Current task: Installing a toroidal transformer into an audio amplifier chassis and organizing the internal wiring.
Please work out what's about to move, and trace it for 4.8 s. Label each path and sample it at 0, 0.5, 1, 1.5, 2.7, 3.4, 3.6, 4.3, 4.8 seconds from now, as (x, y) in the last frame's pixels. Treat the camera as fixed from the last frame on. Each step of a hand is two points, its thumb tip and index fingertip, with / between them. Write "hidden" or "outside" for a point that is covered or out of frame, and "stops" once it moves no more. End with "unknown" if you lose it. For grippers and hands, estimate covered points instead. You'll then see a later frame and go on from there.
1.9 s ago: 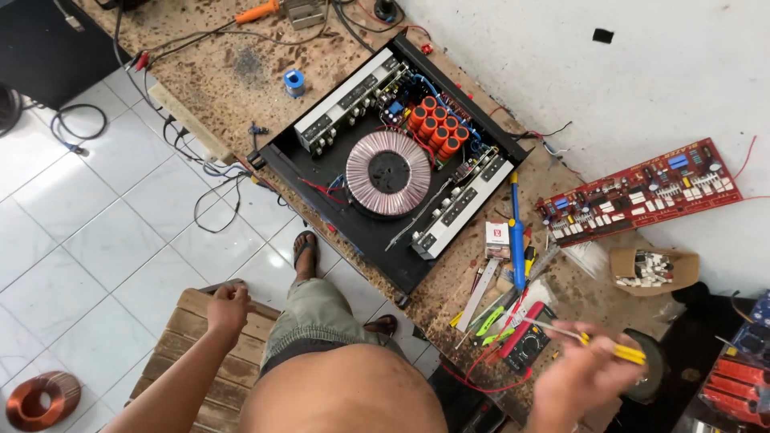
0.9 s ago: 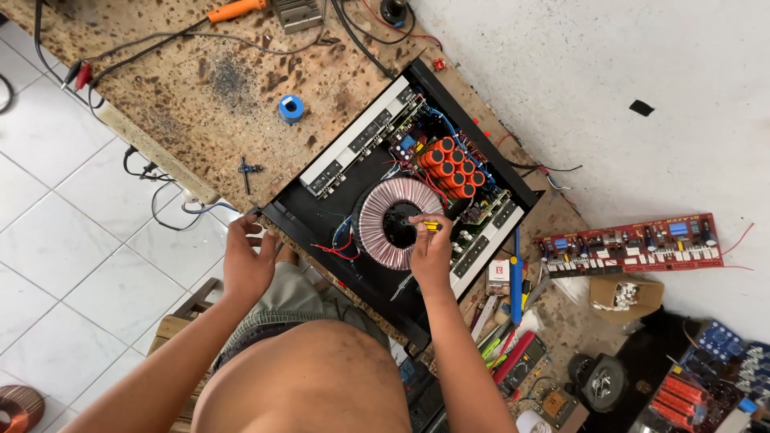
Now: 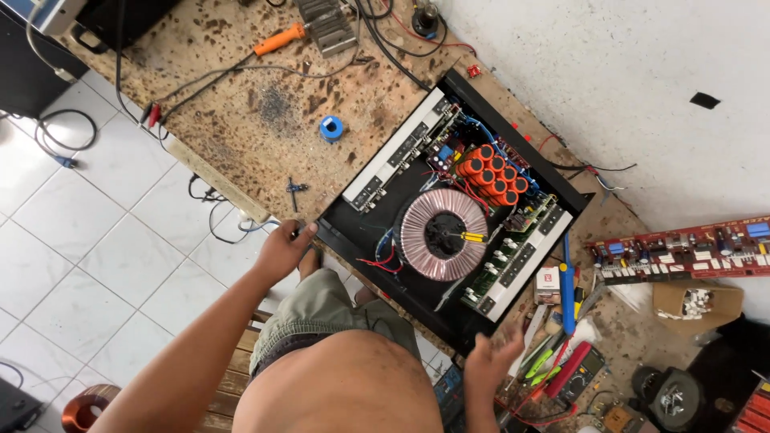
yellow-handled screwdriver: (468, 237) (468, 237) (468, 237) (468, 237) (453, 312) (419, 316) (422, 317) (416, 324) (417, 325)
black amplifier chassis: (449, 210) (454, 215) (444, 219) (414, 246) (427, 245) stops
copper toroidal transformer: (444, 235) (444, 235) (444, 235) (444, 235) (444, 235) (408, 279) (409, 282) (405, 285) (403, 285)
left hand: (314, 225)/(293, 244) (313, 226)/(289, 243) (306, 239)/(297, 260) (271, 277)/(242, 299) (301, 274)/(305, 258) (400, 238)/(410, 227) (397, 243)/(407, 231) (398, 245)/(405, 237) (373, 252)/(366, 249)
right hand: (484, 334)/(511, 323) (455, 355)/(468, 351) (465, 370)/(474, 365) (432, 405)/(436, 410) (460, 305)/(458, 297) (400, 321)/(462, 294) (405, 324)/(463, 293) (404, 321)/(460, 300) (402, 331)/(463, 300)

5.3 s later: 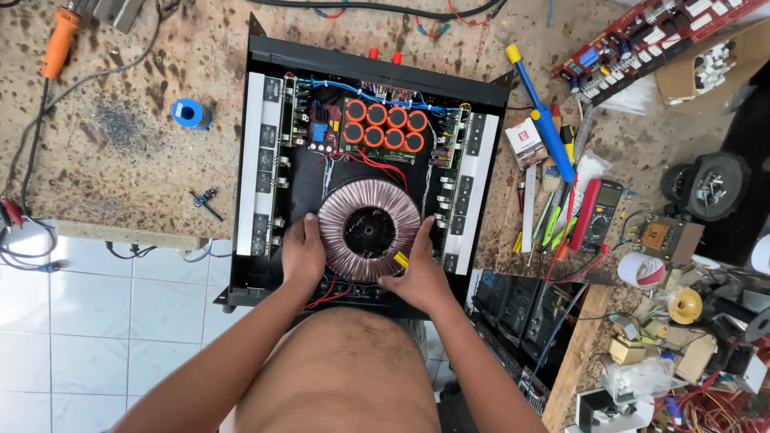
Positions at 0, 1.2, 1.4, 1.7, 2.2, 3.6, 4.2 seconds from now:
yellow-handled screwdriver: (402, 260) (409, 259) (406, 256) (407, 257) (404, 245) (347, 231) (347, 231)
copper toroidal transformer: (369, 230) (363, 234) (358, 231) stops
left hand: (313, 213)/(312, 219) (354, 177)/(341, 193) (351, 177)/(336, 191) (336, 174)/(327, 179) (320, 199)/(307, 201) (323, 177)/(331, 174) (327, 171)/(332, 175)
right hand: (380, 278)/(431, 217) (396, 243)/(392, 256) (389, 243)/(384, 258) (393, 244)/(388, 256) (432, 235)/(407, 245) (411, 251)/(388, 250) (409, 242)/(393, 244)

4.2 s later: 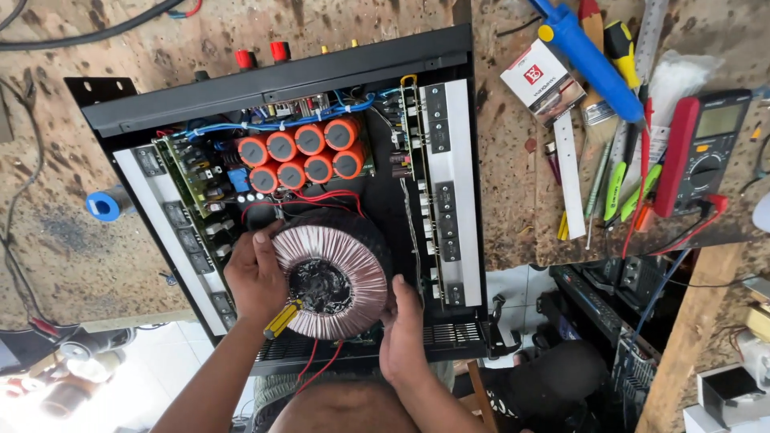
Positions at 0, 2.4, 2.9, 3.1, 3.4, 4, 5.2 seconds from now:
yellow-handled screwdriver: (286, 315) hidden hidden hidden (280, 294) (324, 307) (328, 315)
copper toroidal transformer: (327, 283) hidden hidden hidden (324, 260) (338, 269) (339, 272)

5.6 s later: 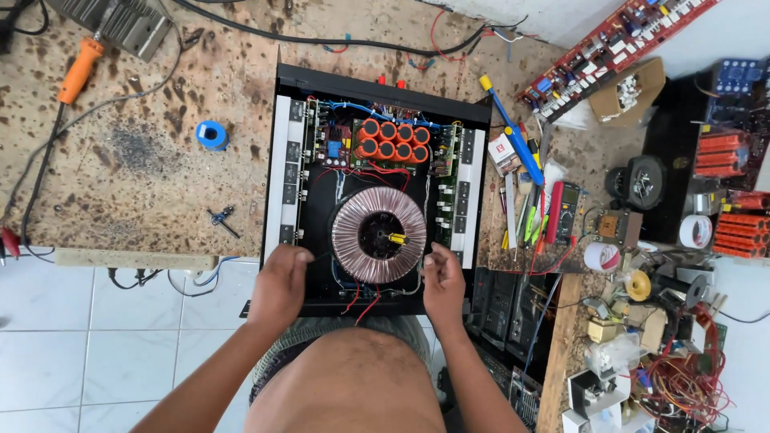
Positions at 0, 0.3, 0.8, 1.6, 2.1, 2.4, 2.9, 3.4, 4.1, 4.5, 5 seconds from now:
left hand: (303, 255)/(313, 258) (178, 268)/(206, 285) (255, 344)/(260, 335) (360, 312)/(354, 302) (343, 297)/(344, 288) (347, 231)/(337, 212) (356, 201)/(353, 190) (359, 200)/(358, 189) (335, 207)/(339, 207) (338, 201)/(337, 206) (345, 194)/(345, 195)
right hand: (430, 262)/(433, 248) (448, 269)/(433, 278) (441, 279)/(432, 279) (388, 244)/(387, 234) (431, 237)/(429, 212) (426, 243)/(426, 211) (411, 252)/(424, 198) (395, 282)/(422, 210) (392, 286)/(426, 215) (388, 290)/(426, 214) (385, 286)/(430, 214)

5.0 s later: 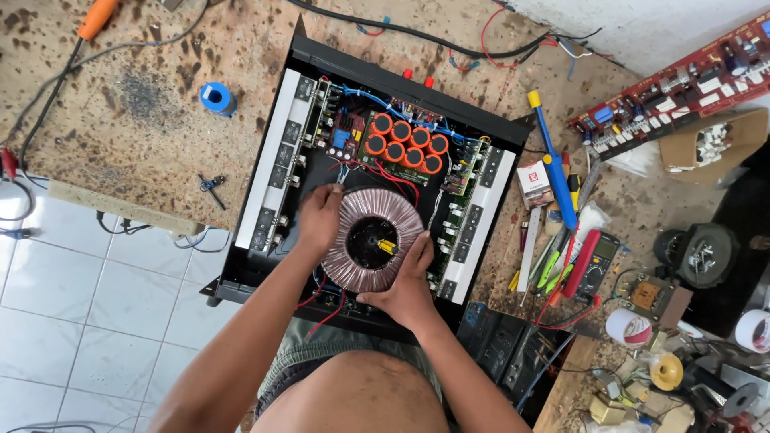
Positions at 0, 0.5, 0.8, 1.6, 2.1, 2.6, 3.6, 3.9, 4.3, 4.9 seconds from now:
left hand: (339, 191)/(342, 191) (340, 188)/(341, 187) (345, 185)/(347, 184) (351, 179)/(347, 186) (349, 179)/(347, 186) (339, 179)/(341, 186) (298, 275)/(296, 278) (303, 282)/(298, 268) (353, 294)/(312, 231) (353, 298)/(316, 229)
right hand: (356, 300)/(427, 233) (352, 298)/(427, 237) (350, 295)/(426, 239) (417, 199)/(406, 186) (391, 185)/(398, 190) (417, 218)/(417, 203) (376, 298)/(370, 293) (390, 284)/(397, 267) (378, 248)/(380, 234) (382, 252)/(382, 243)

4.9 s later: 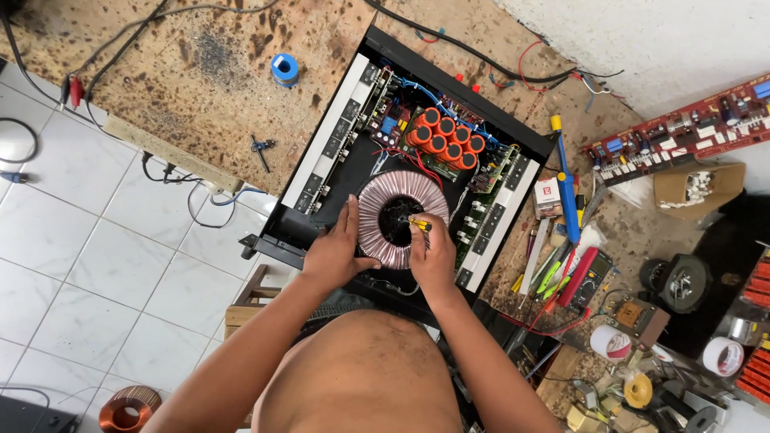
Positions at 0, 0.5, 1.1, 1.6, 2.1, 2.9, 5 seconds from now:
left hand: (377, 270)/(353, 200) (377, 271)/(356, 194) (361, 221)/(346, 187) (378, 181)/(365, 175) (377, 179)/(368, 175) (296, 211)/(310, 202) (213, 295)/(221, 292)
right hand: (414, 227)/(415, 219) (411, 224)/(413, 218) (399, 257)/(453, 226) (435, 235)/(417, 243) (419, 240)/(418, 249) (447, 272)/(441, 275) (480, 366)/(482, 360)

